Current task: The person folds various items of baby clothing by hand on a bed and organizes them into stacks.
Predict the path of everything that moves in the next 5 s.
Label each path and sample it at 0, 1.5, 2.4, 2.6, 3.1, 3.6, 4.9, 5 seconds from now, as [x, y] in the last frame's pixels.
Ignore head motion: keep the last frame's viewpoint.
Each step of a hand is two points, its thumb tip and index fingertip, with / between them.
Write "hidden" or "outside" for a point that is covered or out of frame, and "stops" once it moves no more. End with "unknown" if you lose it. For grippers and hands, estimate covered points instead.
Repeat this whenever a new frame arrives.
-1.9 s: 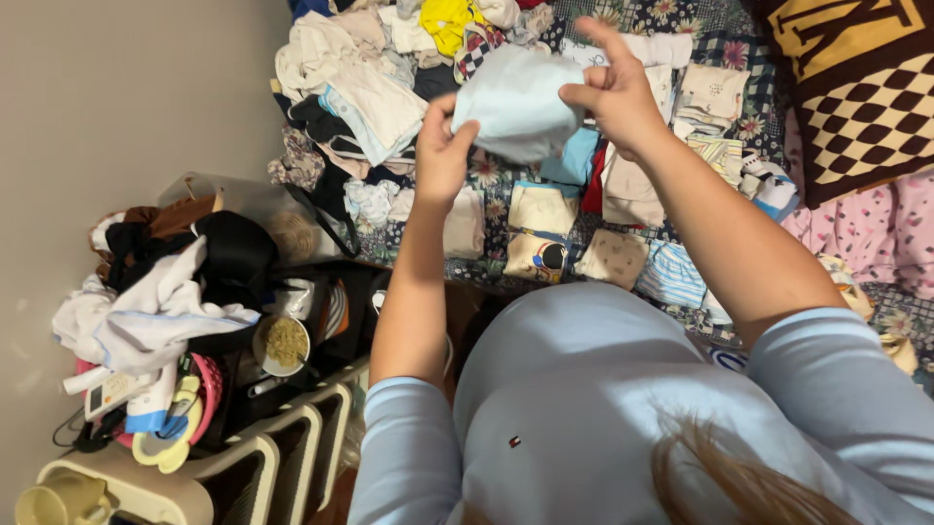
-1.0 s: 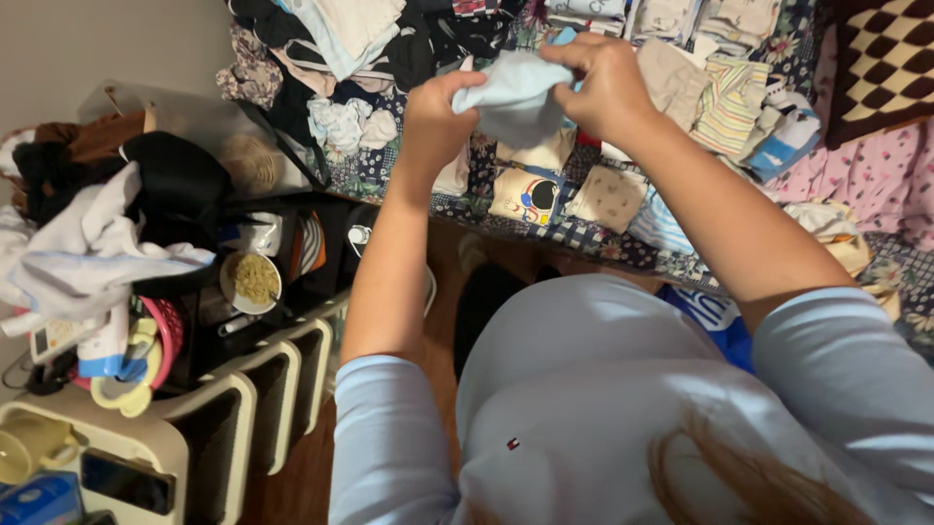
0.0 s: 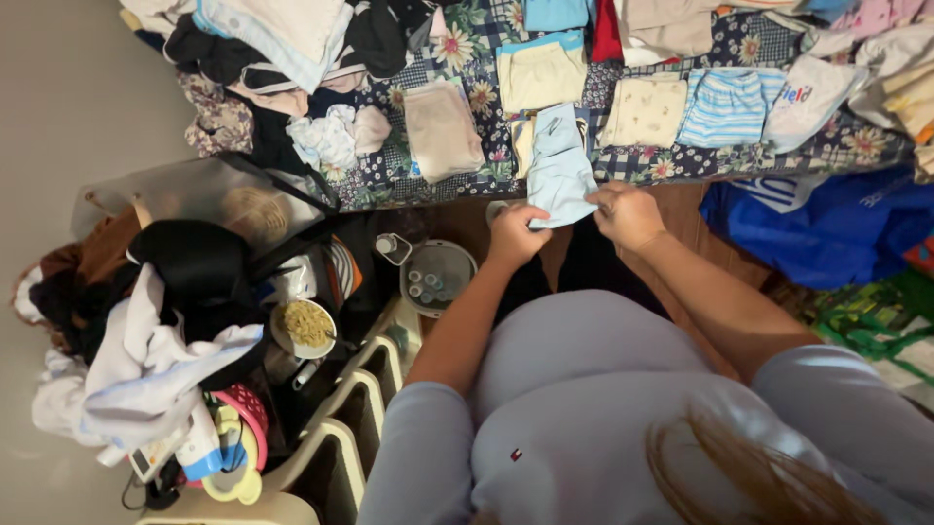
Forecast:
left hand: [541, 229]/[543, 222] [539, 241]/[537, 228] [542, 240]/[542, 227] [540, 242]/[541, 228] [539, 239]/[540, 217] [543, 208]/[549, 193] [536, 233]/[534, 223] [533, 235]/[529, 226]
right hand: [597, 211]/[589, 200] [559, 110]/[558, 107] [538, 135]/[550, 131] [540, 97]/[550, 101] [575, 139]/[585, 117] [590, 174]/[603, 135] [586, 215]/[570, 203] [586, 217]/[570, 206]

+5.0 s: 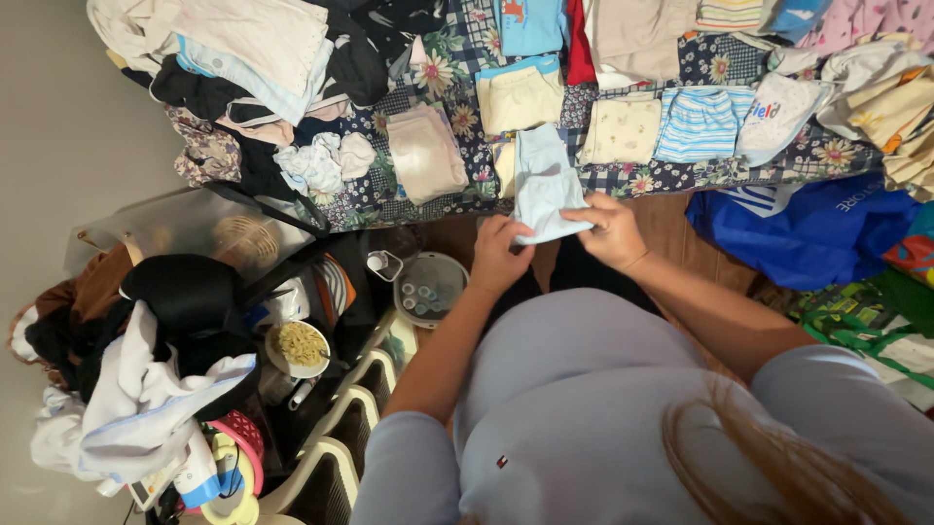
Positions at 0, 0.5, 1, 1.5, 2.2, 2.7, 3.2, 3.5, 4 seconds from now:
light blue baby pants: [547, 187] [548, 187] [531, 163] [537, 167] [544, 165] [509, 167] [469, 193] [414, 168] [421, 158]
left hand: [529, 244]/[525, 235] [531, 219]/[526, 206] [521, 183]/[502, 181] [532, 187]/[526, 183] [534, 176]/[533, 158] [492, 188]/[488, 164] [447, 210]/[448, 195] [431, 206]/[439, 202] [419, 190]/[412, 194]
right hand: [581, 223]/[565, 213] [575, 216]/[575, 207] [553, 149]/[557, 137] [557, 152]/[567, 142] [566, 143]/[559, 132] [529, 158]/[514, 145] [475, 182]/[446, 144] [406, 149]/[371, 134] [397, 133]/[370, 118]

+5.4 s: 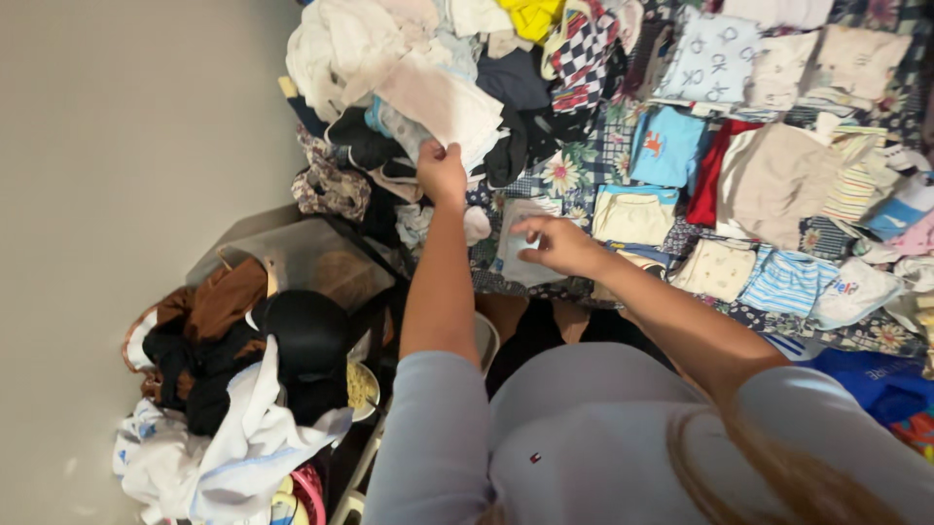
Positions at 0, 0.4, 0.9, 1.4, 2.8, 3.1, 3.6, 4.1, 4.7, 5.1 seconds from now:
white baby garment with colorful lettering: [445, 108] [526, 157] [644, 208] [718, 174] [694, 162] [689, 177] [734, 165] [724, 178] [727, 213] [707, 144]
left hand: [455, 143]/[446, 142] [510, 154]/[505, 142] [610, 167]/[578, 144] [702, 156]/[702, 154] [651, 195]/[631, 177] [649, 181]/[676, 166] [705, 198]/[720, 168] [681, 158]/[722, 154] [706, 276]/[681, 224] [660, 215]/[645, 206]
right hand: [522, 260]/[515, 233] [562, 173]/[557, 134] [706, 189]/[685, 181] [890, 177]/[880, 186] [833, 135]/[769, 134] [771, 191]/[742, 157] [865, 108]/[802, 118] [806, 209]/[764, 177] [865, 272]/[796, 237] [806, 216]/[809, 200]

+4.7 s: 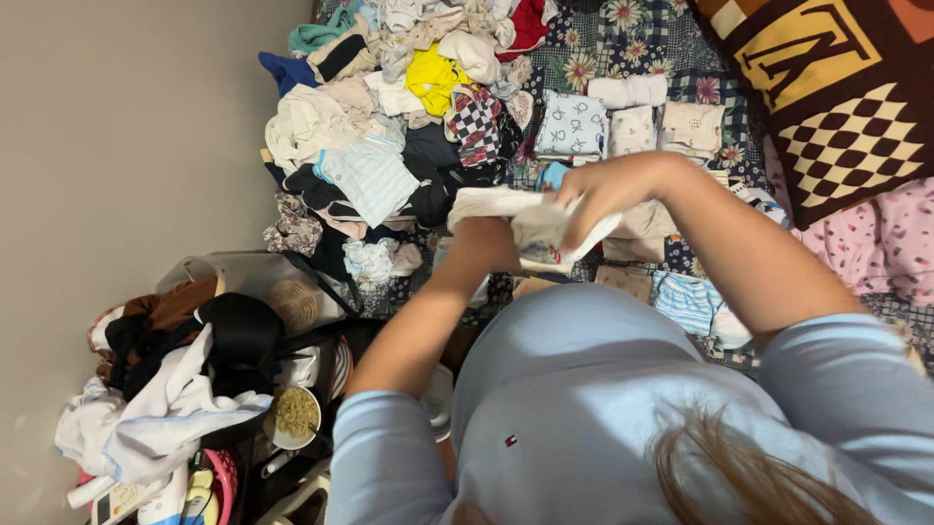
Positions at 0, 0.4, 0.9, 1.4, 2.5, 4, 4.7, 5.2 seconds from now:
white baby garment with colorful lettering: [537, 223] [539, 184] [541, 182] [544, 188] [551, 146] [509, 209] [502, 193] [502, 194]
left hand: [528, 274]/[511, 237] [505, 237]/[498, 233] [505, 228]/[499, 224] [481, 176]/[488, 153] [425, 156]/[439, 149] [517, 194]/[518, 183] [448, 183]/[438, 174] [465, 161]/[458, 141]
right hand: [575, 230]/[551, 220] [603, 225]/[606, 214] [591, 205]/[588, 188] [596, 184]/[598, 191] [642, 105]/[631, 102] [491, 219]/[482, 215] [565, 132]/[570, 121] [540, 176]/[531, 161]

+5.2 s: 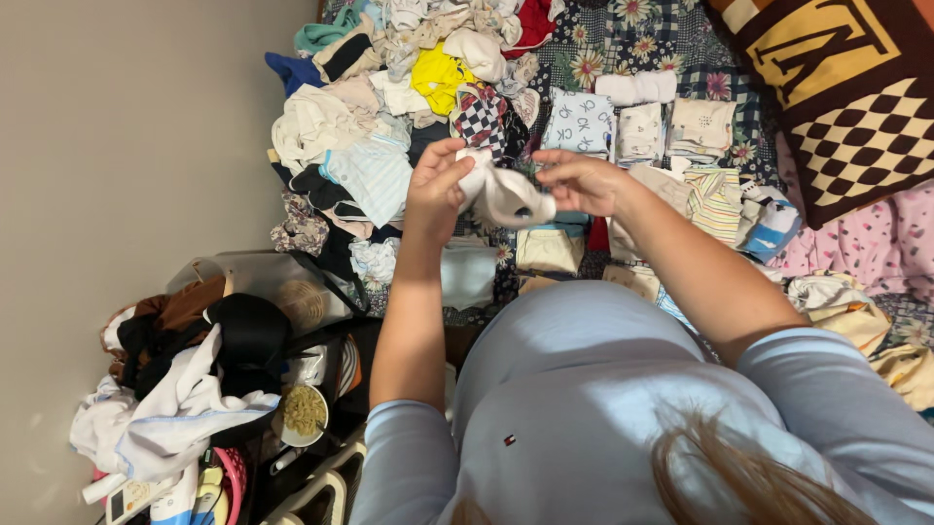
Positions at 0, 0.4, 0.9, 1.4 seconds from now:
white baby garment with colorful lettering: [505, 194] [508, 209] [504, 170] [512, 190]
left hand: [467, 161]/[460, 142] [458, 178]/[449, 146] [432, 182]/[429, 145] [443, 167]/[439, 137]
right hand: [544, 174]/[534, 159] [547, 186]/[528, 170] [581, 130]/[566, 74] [574, 144]/[558, 90]

